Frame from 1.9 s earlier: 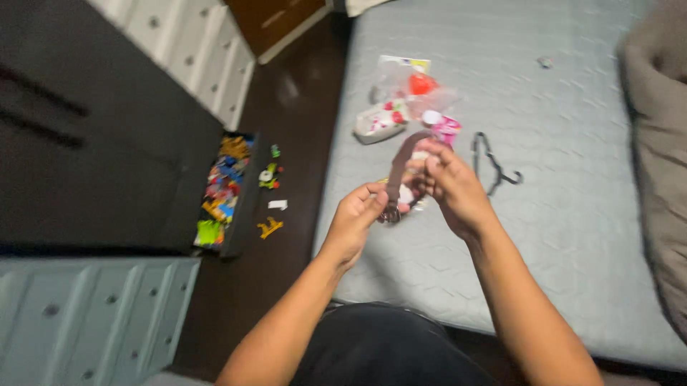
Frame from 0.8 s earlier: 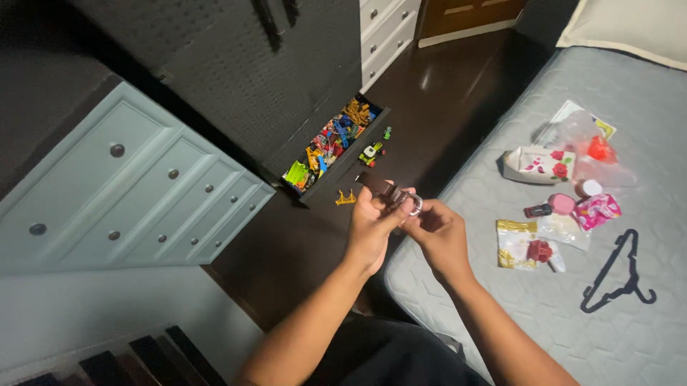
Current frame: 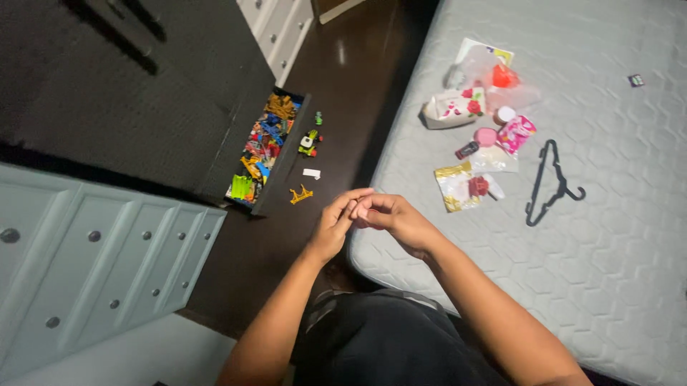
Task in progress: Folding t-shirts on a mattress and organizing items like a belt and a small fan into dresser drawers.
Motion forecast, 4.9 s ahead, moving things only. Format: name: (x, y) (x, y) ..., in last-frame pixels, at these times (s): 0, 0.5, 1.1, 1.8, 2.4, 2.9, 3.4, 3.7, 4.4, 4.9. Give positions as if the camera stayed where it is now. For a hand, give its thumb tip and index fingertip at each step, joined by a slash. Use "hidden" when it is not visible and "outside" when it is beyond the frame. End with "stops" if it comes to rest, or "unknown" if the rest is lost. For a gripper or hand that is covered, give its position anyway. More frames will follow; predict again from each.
brown belt with red tag: (355, 206) (365, 202) (403, 208) (429, 185) (424, 193) (396, 187) (410, 194) (384, 170) (273, 214) (134, 258)
left hand: (356, 204)/(368, 192) (366, 189)/(375, 183) (391, 223)/(392, 226) (415, 163)/(434, 161) (404, 207)/(395, 211) (370, 142)/(401, 144) (399, 196)/(396, 208) (373, 165)/(386, 160) (243, 211)/(259, 216) (110, 272)/(137, 260)
right hand: (363, 212)/(357, 216) (379, 210)/(371, 192) (415, 218)/(425, 201) (435, 213)/(429, 213) (440, 207)/(457, 192) (412, 224)/(419, 219) (437, 206)/(416, 183) (400, 212)/(397, 200) (308, 214)/(303, 204) (140, 256)/(137, 235)

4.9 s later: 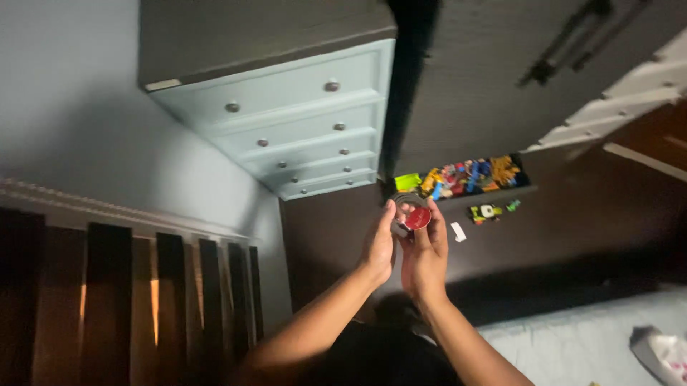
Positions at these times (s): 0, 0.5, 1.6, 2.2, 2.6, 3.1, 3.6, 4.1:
brown belt with red tag: (410, 213) (387, 165) (372, 108) hidden hidden hidden hidden hidden
pale blue drawer with clothes: (301, 134) (301, 134) (303, 180) (300, 190) (305, 165) (342, 151) stops
left hand: (389, 204)/(406, 213) (352, 152)/(360, 158) (351, 182)/(347, 163) (345, 177)/(344, 174) (340, 144)/(333, 158) (429, 227)/(431, 221) outside outside
right hand: (421, 221)/(428, 201) (399, 160)/(397, 151) (383, 105)/(384, 95) (361, 163)/(362, 165) (361, 136)/(368, 117) (498, 288)/(498, 282) outside outside

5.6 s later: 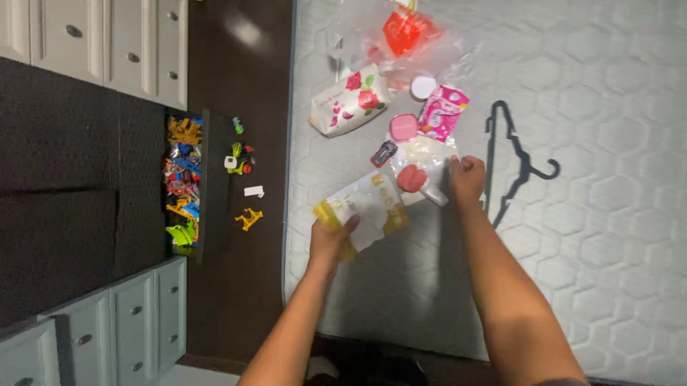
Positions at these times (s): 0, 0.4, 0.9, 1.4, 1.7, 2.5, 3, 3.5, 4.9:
yellow and white pouch: (362, 212) (336, 221) (373, 220) (321, 250) (290, 244) hidden hidden hidden hidden
white translucent pouch: (424, 158) (434, 157) (481, 238) (374, 284) (337, 250) (348, 251) (325, 291) outside hidden
pink packet: (442, 113) (442, 113) (442, 113) (442, 113) (442, 113) (436, 134) (366, 249) outside outside
pale blue drawer with clothes: (84, 348) (84, 348) (84, 348) (84, 348) (84, 348) (84, 348) (84, 348) (84, 348) outside
left hand: (358, 219)/(354, 208) (326, 228)/(328, 222) (343, 235)/(360, 225) (325, 289)/(354, 267) (307, 262)/(317, 251) (333, 241)/(311, 222) (344, 272)/(345, 259) outside outside
right hand: (457, 152)/(462, 155) (439, 163)/(445, 172) (524, 245)/(519, 210) (369, 305)/(398, 270) (420, 232)/(426, 227) (439, 144)/(436, 147) (380, 265)/(366, 260) outside outside

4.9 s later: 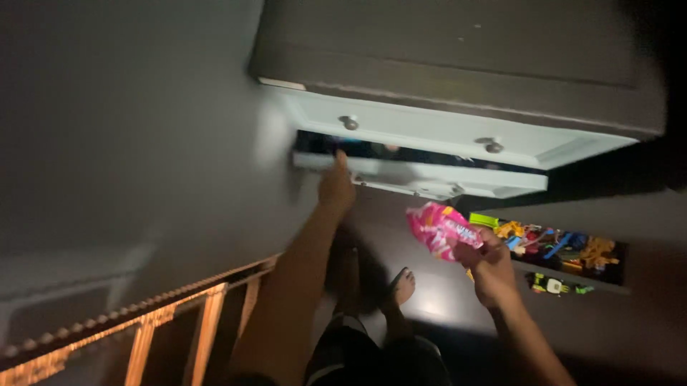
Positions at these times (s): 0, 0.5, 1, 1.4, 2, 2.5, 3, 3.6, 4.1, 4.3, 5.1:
yellow and white pouch: hidden hidden (364, 182) (437, 210) (475, 206) (526, 248) (643, 230) outside outside outside (559, 174)
white translucent pouch: hidden (340, 208) (371, 205) (485, 213) (519, 235) (590, 275) outside outside outside (650, 203) (589, 184)
pink packet: (442, 229) (346, 153) (343, 156) (343, 156) hidden hidden hidden hidden hidden hidden hidden
pale blue drawer with clothes: (413, 175) (420, 200) (417, 188) (399, 194) (419, 167) (419, 167) hidden hidden hidden hidden hidden
pale blue drawer with organizer bins: (421, 133) (421, 133) (421, 133) (421, 133) (421, 133) (414, 148) (394, 196) (441, 198) stops
left hand: (345, 176)/(338, 151) (340, 214)/(327, 175) (371, 199)/(361, 187) (400, 204)/(390, 214) (467, 175)/(470, 151) (478, 202)/(484, 178) (472, 259)/(471, 235) (528, 222)/(541, 219) (520, 198)/(534, 192) (534, 197)/(554, 185) (540, 194)/(543, 177)
right hand: (452, 245)/(456, 231) (356, 164)/(362, 151) (378, 210)/(379, 189) (496, 223)/(498, 228) (531, 252)/(543, 235) (613, 293)/(609, 278) outside outside outside (661, 221)/outside (566, 218)/(592, 206)

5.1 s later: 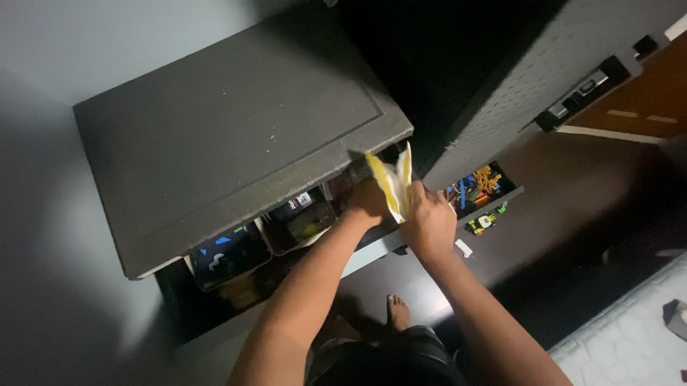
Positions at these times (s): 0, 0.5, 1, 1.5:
yellow and white pouch: (384, 186) (381, 179) (419, 173) (418, 162)
white translucent pouch: (403, 180) (396, 167) (407, 173) (408, 165)
left hand: (396, 194)/(391, 182) (392, 204)/(381, 187) (391, 201)/(385, 188) (365, 205)/(379, 183)
right hand: (409, 206)/(414, 191) (401, 202)/(395, 171) (399, 220)/(385, 196) (405, 208)/(401, 191)

